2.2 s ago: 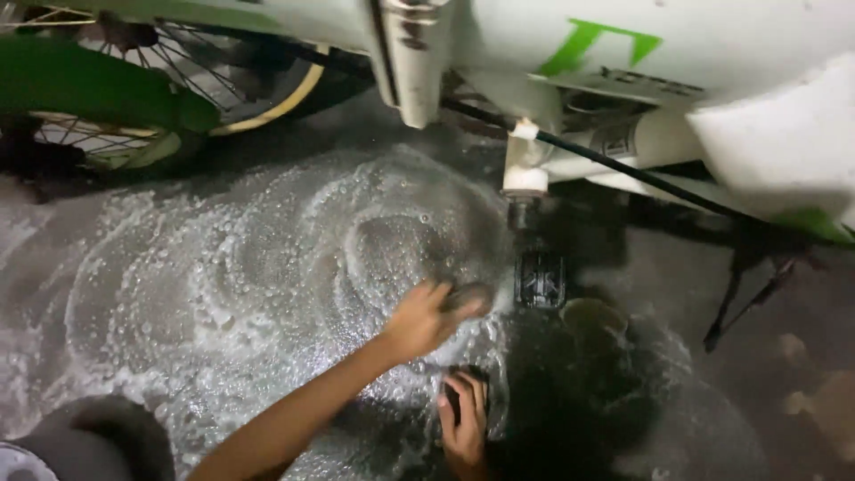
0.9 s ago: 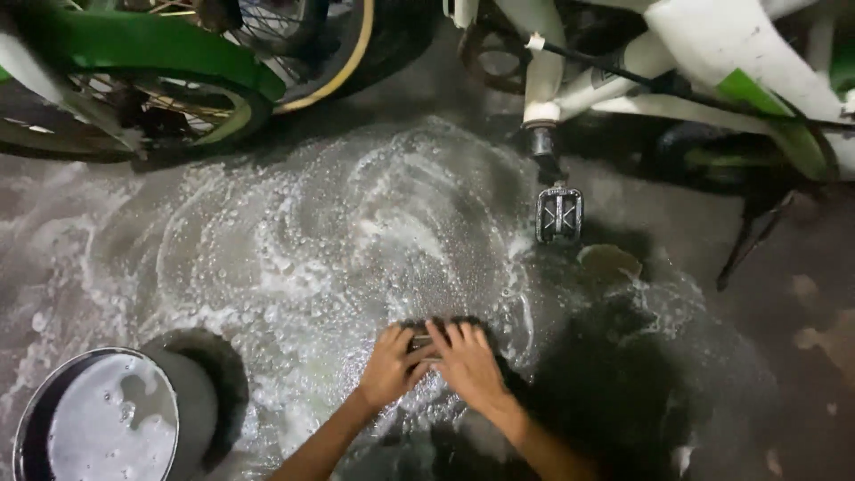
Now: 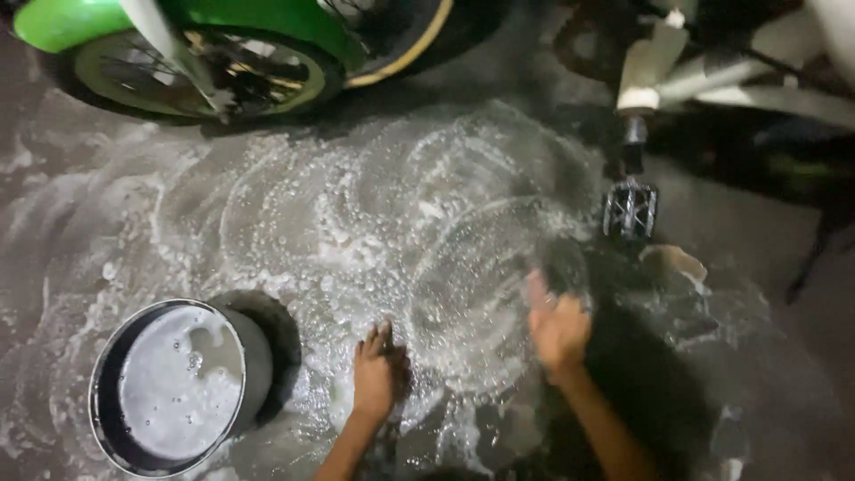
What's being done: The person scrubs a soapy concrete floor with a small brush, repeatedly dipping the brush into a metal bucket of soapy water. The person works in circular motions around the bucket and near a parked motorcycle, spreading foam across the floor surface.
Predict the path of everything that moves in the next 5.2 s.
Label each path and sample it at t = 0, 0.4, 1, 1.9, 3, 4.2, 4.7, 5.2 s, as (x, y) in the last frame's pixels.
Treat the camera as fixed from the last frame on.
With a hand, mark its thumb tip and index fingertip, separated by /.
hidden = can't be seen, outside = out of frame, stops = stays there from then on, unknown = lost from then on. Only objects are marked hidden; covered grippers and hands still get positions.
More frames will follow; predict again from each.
small scrub brush: (541, 287) (426, 316) (384, 313) (461, 209) (338, 399) (444, 323) (462, 357) (361, 425)
left hand: (402, 356)/(407, 357) (394, 362)/(400, 366) (291, 348)/(291, 333) (258, 360)/(250, 357) (249, 366)/(247, 359) (245, 362)/(245, 352) (251, 366)/(250, 354) (257, 367)/(254, 352)
right hand: (531, 298)/(530, 264) (444, 331)/(436, 315) (398, 312)/(395, 306) (457, 223)/(455, 200) (358, 406)/(343, 397) (431, 351)/(439, 320) (457, 388)/(466, 369) (368, 425)/(367, 399)

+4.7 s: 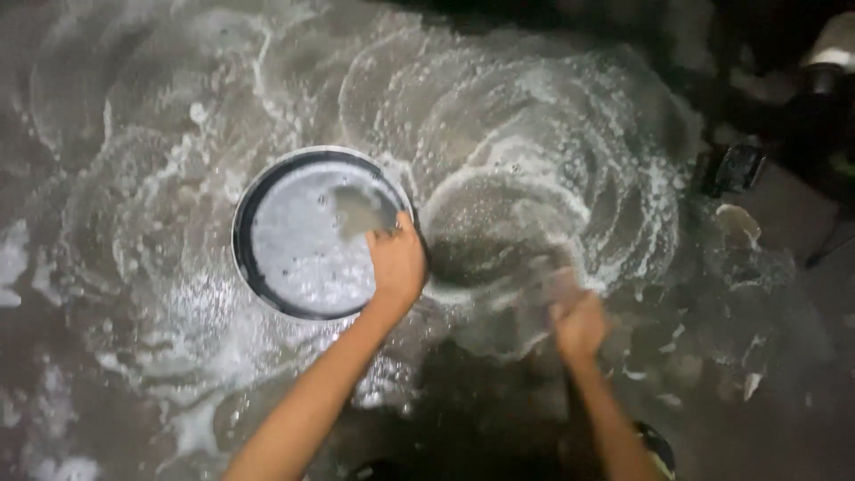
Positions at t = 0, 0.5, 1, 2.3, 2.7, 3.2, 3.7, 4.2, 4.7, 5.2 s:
small scrub brush: (564, 278) (475, 322) (440, 260) (442, 310) (517, 240) (576, 265) (547, 305) (447, 311) (418, 210) (451, 203)
right hand: (555, 305)/(565, 289) (482, 323)/(484, 300) (436, 255)/(450, 253) (451, 316)/(458, 304) (502, 261)/(527, 245) (561, 289)/(569, 260) (539, 326)/(542, 309) (460, 317)/(459, 316) (425, 224)/(414, 200) (446, 192)/(468, 199)

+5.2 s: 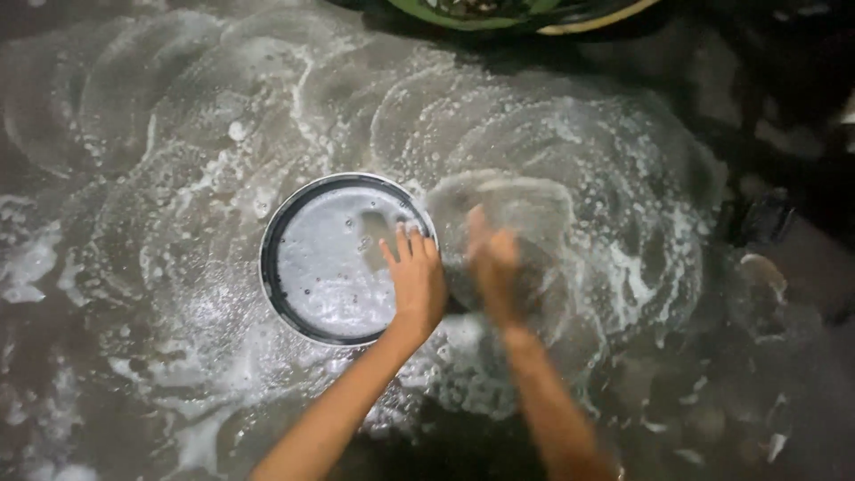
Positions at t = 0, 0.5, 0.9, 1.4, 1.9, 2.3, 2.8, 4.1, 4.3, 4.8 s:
small scrub brush: (480, 230) (602, 251) (542, 345) (456, 345) (497, 297) (585, 307) (586, 359) (709, 293) (598, 208) (612, 187)
left hand: (427, 262)/(425, 246) (429, 257)/(426, 247) (429, 261)/(427, 250) (428, 263)/(426, 249) (429, 261)/(425, 251) (429, 259)/(425, 245) (458, 280)/(483, 237) (493, 338)/(504, 266) (484, 327)/(493, 267) (482, 293)/(484, 286)
right hand: (476, 219)/(497, 226) (585, 266)/(599, 245) (542, 342)/(539, 315) (461, 359)/(467, 341) (502, 329)/(505, 303) (573, 332)/(581, 303) (573, 360)/(589, 344) (681, 296)/(707, 278) (586, 224)/(594, 228) (593, 204)/(609, 187)

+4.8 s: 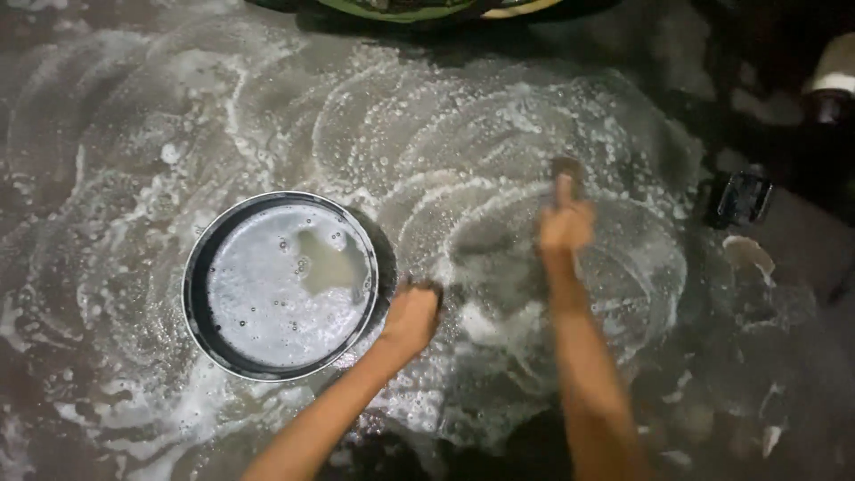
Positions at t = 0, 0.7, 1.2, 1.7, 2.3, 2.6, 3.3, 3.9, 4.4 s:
small scrub brush: (566, 184) (453, 145) (499, 143) (491, 247) (481, 349) (455, 303) (437, 345) (503, 394) (584, 356)
left hand: (435, 309)/(438, 301) (381, 259)/(348, 210) (377, 261)/(353, 214) (366, 252)/(348, 213) (373, 267)/(355, 225) (370, 278)/(359, 231) (379, 273)/(373, 237) (494, 357)/(501, 313) (443, 336)/(444, 321)
right hand: (548, 204)/(563, 185) (449, 173)/(462, 148) (485, 170)/(493, 139) (493, 276)/(495, 252) (472, 346)/(487, 353) (438, 311)/(468, 308) (435, 372)/(440, 351) (500, 403)/(507, 377) (564, 371)/(588, 349)

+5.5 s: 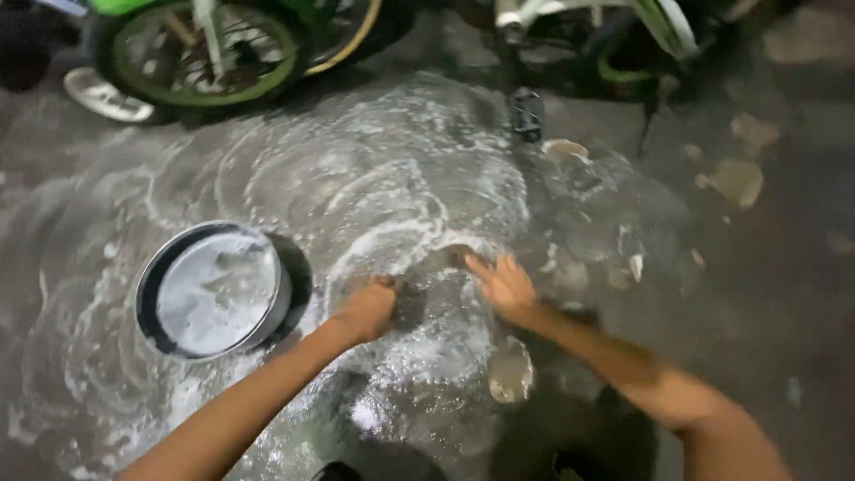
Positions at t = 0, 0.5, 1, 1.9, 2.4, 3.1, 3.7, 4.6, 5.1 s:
small scrub brush: (468, 261) (595, 245) (611, 219) (537, 278) (517, 223) (512, 220) (477, 228) (655, 246) (626, 278)
left hand: (386, 322)/(387, 308) (483, 317)/(470, 279) (485, 325)/(468, 276) (475, 313)/(456, 273) (460, 309)/(442, 275) (457, 326)/(443, 278) (454, 323)/(446, 276) (470, 311)/(455, 276) (469, 313)/(456, 278)
right hand: (475, 285)/(471, 275) (588, 262)/(591, 253) (599, 238)/(609, 219) (551, 282)/(540, 284) (522, 225)/(519, 236) (522, 222)/(524, 218) (486, 238)/(483, 228) (640, 263)/(642, 241) (622, 287)/(624, 290)

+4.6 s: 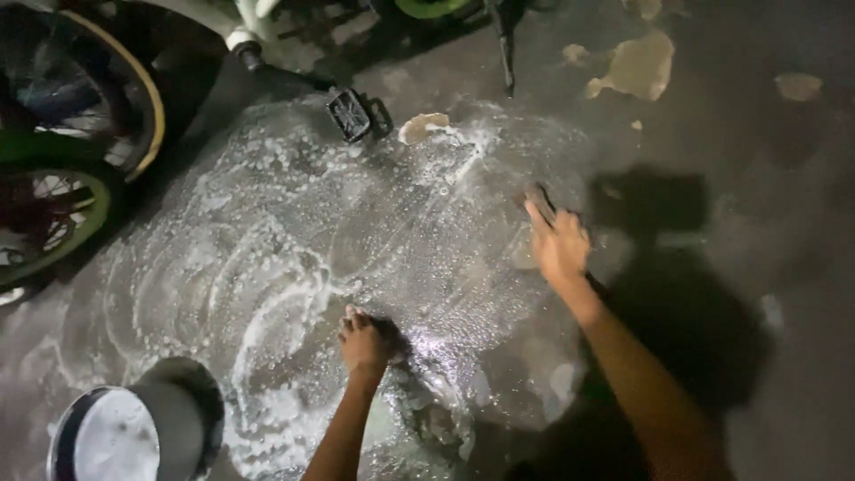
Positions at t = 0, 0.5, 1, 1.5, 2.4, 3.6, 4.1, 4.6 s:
small scrub brush: (540, 210) (522, 259) (446, 294) (406, 295) (458, 327) (446, 264) (473, 293) (487, 289)
left hand: (387, 348)/(357, 317) (384, 351)/(358, 320) (385, 356)/(364, 324) (405, 311)/(382, 305) (457, 329)/(455, 313) (441, 281)/(430, 281) (466, 293)/(470, 281) (480, 293)/(487, 277)
right hand: (533, 234)/(521, 211) (519, 274)/(526, 272) (450, 309)/(458, 313) (415, 323)/(407, 284) (526, 285)/(525, 259) (536, 277)/(540, 254) stops

